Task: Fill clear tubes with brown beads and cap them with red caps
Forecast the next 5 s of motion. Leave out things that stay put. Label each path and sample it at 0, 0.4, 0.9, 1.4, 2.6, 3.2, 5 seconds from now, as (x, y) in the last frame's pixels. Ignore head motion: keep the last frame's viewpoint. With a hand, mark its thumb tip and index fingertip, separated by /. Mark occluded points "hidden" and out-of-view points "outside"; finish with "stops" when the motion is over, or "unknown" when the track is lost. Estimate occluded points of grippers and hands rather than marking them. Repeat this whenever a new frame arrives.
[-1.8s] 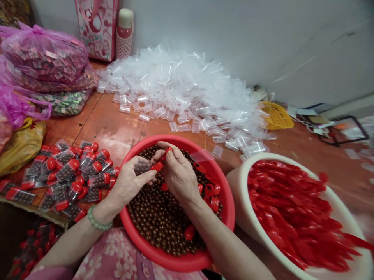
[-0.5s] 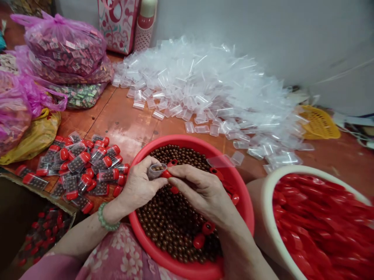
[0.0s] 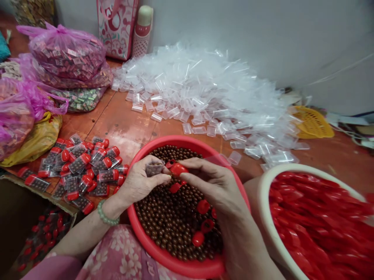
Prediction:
clear tube of brown beads: (154, 169) (159, 175) (160, 179) (157, 173) (146, 184) hidden hidden
red cap: (177, 169) (165, 167) (162, 170) (158, 164) (143, 173) hidden hidden
left hand: (173, 178)/(166, 171) (181, 186)/(175, 180) (182, 187)/(168, 192) (178, 180)/(165, 191) (143, 163)/(152, 169) (137, 130)/(133, 124) (159, 106)/(153, 94)
right hand: (180, 173)/(178, 164) (168, 171)/(165, 167) (168, 174)/(163, 174) (152, 185)/(155, 159) (150, 187)/(146, 163) (172, 169)/(168, 164) unknown

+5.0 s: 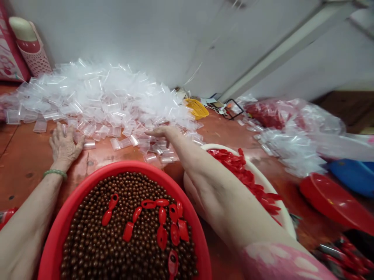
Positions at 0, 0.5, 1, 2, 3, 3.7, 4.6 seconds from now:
bunch of empty clear tubes: hidden hidden (115, 145) (125, 164) (127, 207) (116, 225) (130, 196)
left hand: (84, 137)/(73, 125) (82, 139)/(76, 130) (115, 151)/(108, 140) (138, 188)/(138, 149) (136, 224)/(145, 184) (140, 214)/(133, 203) (117, 210)/(121, 200)

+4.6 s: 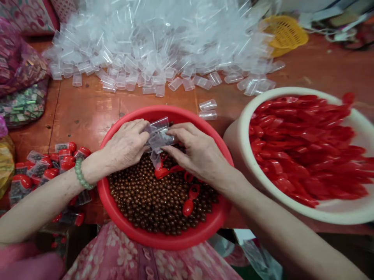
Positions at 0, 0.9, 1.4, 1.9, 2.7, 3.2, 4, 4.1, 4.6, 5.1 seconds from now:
bunch of empty clear tubes: (158, 138) (152, 139) (144, 140) stops
clear tube of brown beads: hidden (138, 165) (138, 169) (140, 172) (145, 179) (141, 174) (131, 175) (131, 173) (127, 171) (127, 170)
red cap: hidden hidden hidden hidden hidden hidden (156, 174) (155, 172) (155, 171) (148, 171)
left hand: (146, 145)/(150, 139) (134, 142)/(138, 142) (121, 176)/(119, 151) unknown
right hand: (164, 147)/(159, 138) (136, 177)/(142, 166) (139, 175)/(141, 167) (140, 178)/(134, 178) (146, 193)/(132, 179) (143, 187)/(134, 169) (168, 172)/(159, 177) (167, 172)/(159, 176) (157, 172)/(150, 169) (152, 173)/(152, 167)

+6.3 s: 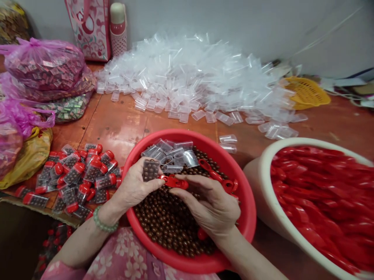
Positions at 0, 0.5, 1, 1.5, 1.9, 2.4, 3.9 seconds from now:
clear tube of brown beads: (151, 170) (152, 171) (154, 173) (161, 179) (159, 179) (164, 177) (162, 181)
red cap: (175, 182) (169, 183) (184, 170) (189, 170) (183, 172) (187, 173) (176, 178)
left hand: (169, 180)/(160, 169) (165, 180)/(161, 170) (142, 152)/(168, 161) (170, 188)/(176, 175) (169, 185)/(176, 176) (173, 190)/(180, 179) (173, 189)/(178, 184)
right hand: (173, 189)/(180, 179) (168, 189)/(163, 178) (187, 173)/(183, 160) (191, 173)/(187, 161) (184, 176)/(181, 162) (188, 179)/(182, 164) (185, 184)/(169, 172)

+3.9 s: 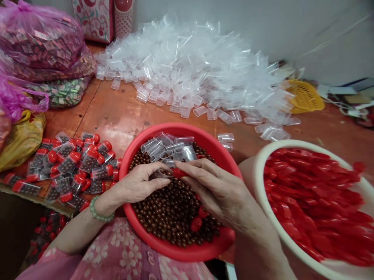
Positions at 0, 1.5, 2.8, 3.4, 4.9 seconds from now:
clear tube of brown beads: (162, 173) (156, 176) (163, 189) hidden hidden
red cap: (178, 171) (158, 166) (160, 173) hidden hidden
left hand: (172, 182)/(177, 177) (174, 179)/(167, 182) (155, 154)/(171, 185) (92, 149)/(85, 143) (160, 172)/(158, 173)
right hand: (186, 178)/(171, 165) (151, 184)/(153, 155) (151, 188)/(152, 160) (152, 186)/(148, 177) (174, 186)/(163, 187)

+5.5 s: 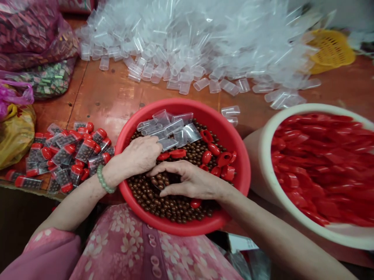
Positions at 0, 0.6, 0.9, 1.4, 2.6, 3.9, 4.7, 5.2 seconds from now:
clear tube of brown beads: (160, 181) (169, 169) (159, 162) (159, 160) (150, 150) (145, 145) stops
red cap: hidden hidden hidden hidden hidden (160, 154) (159, 150) (162, 145)
left hand: (159, 154)/(156, 156) (174, 179)/(183, 159) (167, 171)/(175, 149) (168, 168)/(176, 156) (159, 158)/(161, 143) (156, 152)/(158, 141) (161, 151)/(158, 142) (161, 151)/(157, 146)
right hand: (159, 193)/(148, 179) (172, 181)/(163, 161) (171, 170)/(169, 163) (163, 172)/(167, 163) (175, 160)/(166, 152) (159, 159)/(154, 150) (165, 158)/(158, 149) (174, 144)/(180, 136)

